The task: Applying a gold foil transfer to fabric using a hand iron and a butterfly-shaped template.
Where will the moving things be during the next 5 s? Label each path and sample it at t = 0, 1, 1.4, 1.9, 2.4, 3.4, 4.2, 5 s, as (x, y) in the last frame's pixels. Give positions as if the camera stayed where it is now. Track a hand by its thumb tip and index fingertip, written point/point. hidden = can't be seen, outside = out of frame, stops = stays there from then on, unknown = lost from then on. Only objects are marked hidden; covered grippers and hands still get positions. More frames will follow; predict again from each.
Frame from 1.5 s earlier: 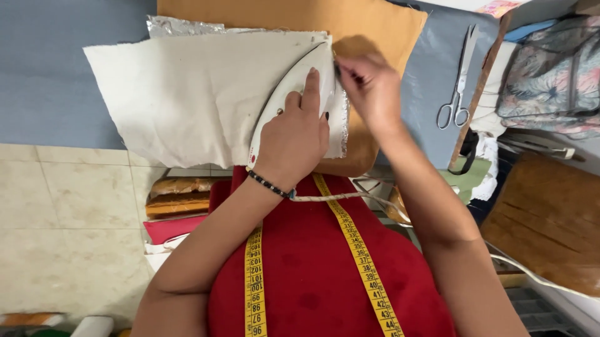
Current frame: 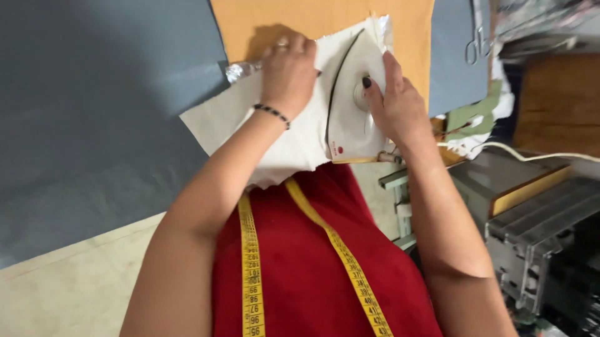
white hand iron: (361, 101) (370, 103) (384, 133) (406, 152) (414, 153) (525, 79) (499, 90) (493, 86)
white pressing cloth: (295, 131) (295, 132) (300, 122) (317, 112) (320, 111) (324, 104) (324, 106) (332, 103)
gold foil sheet with silver back: (244, 70) (244, 70) (244, 70) (367, 59) (369, 59) (264, 62) (391, 64) (368, 52)
left hand: (313, 61)/(309, 44) (331, 41)/(342, 45) (338, 44)/(345, 50) (352, 45)/(349, 58) (352, 43)/(349, 57) (349, 42)/(358, 41) (359, 34)/(367, 29) (365, 56)/(371, 60)
right hand: (373, 84)/(389, 54) (381, 88)/(390, 56) (386, 131)/(390, 99) (411, 162)/(410, 134) (419, 161)/(421, 132) (514, 108)/(557, 87) (484, 111)/(521, 103) (401, 39)/(399, 58)

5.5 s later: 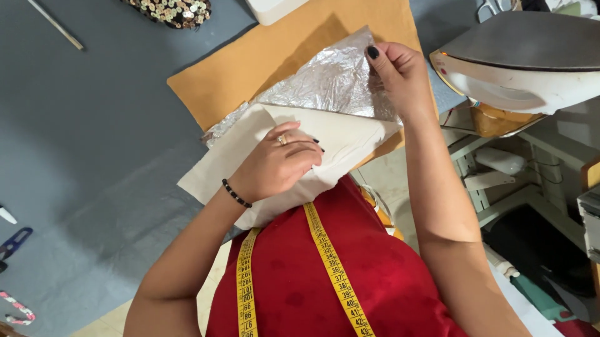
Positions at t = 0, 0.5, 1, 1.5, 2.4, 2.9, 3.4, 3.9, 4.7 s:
white pressing cloth: (281, 159) (274, 161) (271, 162) (266, 162) (266, 183) (266, 183) (268, 183) (281, 167) (268, 170)
gold foil sheet with silver back: (323, 84) (316, 89) (317, 89) (309, 91) (318, 136) (317, 136) (321, 136) (318, 105) (322, 104)
left hand: (304, 152)/(314, 165) (297, 158)/(303, 170) (307, 164)/(308, 164) (311, 161)/(314, 141) (299, 132)/(303, 123) (289, 128)/(299, 132) (282, 131)/(292, 125) (307, 144)/(314, 121) (308, 153)/(308, 163)
right hand: (370, 48)/(375, 72) (369, 84)/(374, 63) (387, 101)/(394, 94) (376, 126)/(376, 126) (356, 166)/(347, 167) (360, 165)/(349, 164) (359, 165)/(351, 165) (399, 112)/(401, 105) (398, 125)/(406, 107)

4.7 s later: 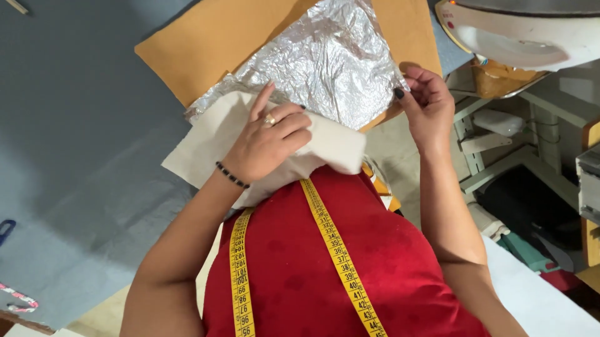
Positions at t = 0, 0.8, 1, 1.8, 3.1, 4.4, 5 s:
white pressing cloth: (258, 145) (256, 150) (256, 150) (257, 148) (256, 146) (257, 147) (258, 159)
gold foil sheet with silver back: (314, 67) (309, 74) (310, 74) (311, 73) (315, 74) (303, 71) (297, 103)
left hand: (301, 124)/(302, 136) (291, 148)/(290, 162) (292, 147)/(291, 160) (288, 139)/(293, 146) (282, 135)/(294, 140) (296, 131)/(301, 132) (257, 123)/(260, 97)
right hand: (399, 89)/(408, 67) (408, 84)/(412, 74) (405, 85)/(412, 74) (410, 84)/(413, 76) (409, 93)/(418, 73) (379, 114)/(385, 103) (334, 164)/(327, 162)

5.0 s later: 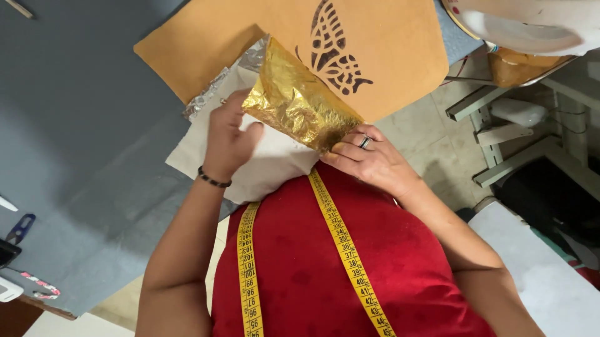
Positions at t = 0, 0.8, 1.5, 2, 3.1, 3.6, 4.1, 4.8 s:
white pressing cloth: (258, 154) (247, 164) (247, 166) (248, 166) (243, 160) (198, 199) (58, 132) (44, 147)
gold foil sheet with silver back: (295, 98) (287, 106) (291, 105) (290, 105) (295, 71) (101, 168) (208, 133) (171, 160)
left hand: (257, 119)/(259, 93) (243, 113)/(243, 92) (247, 109)/(247, 85) (240, 114)/(247, 82) (279, 115)/(278, 123) (22, 100)/outside (144, 143)/(150, 146) (75, 162)/(68, 150)
right hand: (332, 159)/(326, 157) (333, 161)/(329, 159) (338, 155)/(325, 153) (338, 155)/(325, 154) (375, 85)/(379, 93) (241, 223)/(219, 192) (302, 178)/(284, 189) (231, 109)/(240, 103)

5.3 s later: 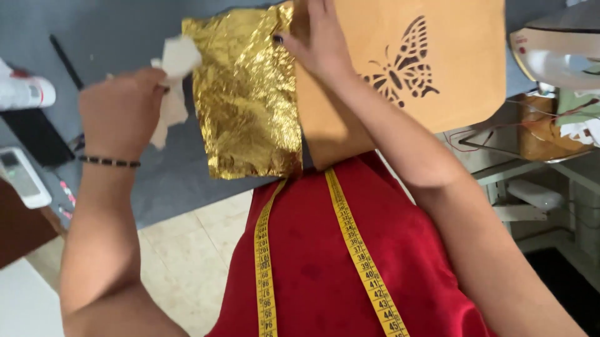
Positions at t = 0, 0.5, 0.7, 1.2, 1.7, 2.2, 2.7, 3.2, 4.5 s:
white pressing cloth: (171, 84) (88, 162) (135, 183) (230, 193) (241, 192) (245, 189) (268, 191) (267, 187) (383, 110)
gold foil sheet with silver back: (246, 92) (277, 90) (289, 90) (342, 89) (331, 90) (334, 91) (342, 98) (343, 100) (312, 155)
left hand: (159, 84)/(160, 86) (26, 127)/(24, 136) (117, 198)/(115, 183) (314, 183)/(313, 148) (287, 179)/(308, 162) (296, 180)/(300, 172) (267, 159)/(282, 155) (273, 168)/(282, 160) (354, 117)/(368, 85)

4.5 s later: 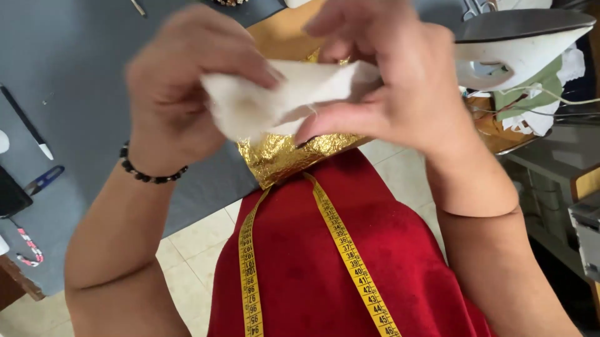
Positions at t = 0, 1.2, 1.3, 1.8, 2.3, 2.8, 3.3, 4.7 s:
white hand iron: (511, 49) (511, 49) (511, 49) (489, 48) (368, 97) (365, 107) (368, 101) (371, 95)
white pressing cloth: (286, 94) (305, 92) (307, 102) (304, 112) (297, 120) (294, 123) (286, 118) (298, 118)
left hand: (257, 98)/(267, 74) (285, 83)/(283, 65) (299, 74)/(295, 56) (304, 74)/(286, 40) (303, 68)/(298, 52) (294, 64)/(302, 64) (304, 72)/(313, 80) (306, 59)/(312, 46)
right hand: (298, 126)/(321, 59) (447, 122)/(458, 121) (477, 112)/(495, 111) (488, 51)/(515, 35) (361, 79)/(362, 52) (356, 84)/(359, 57) (358, 81)/(364, 56) (361, 80)/(365, 54)

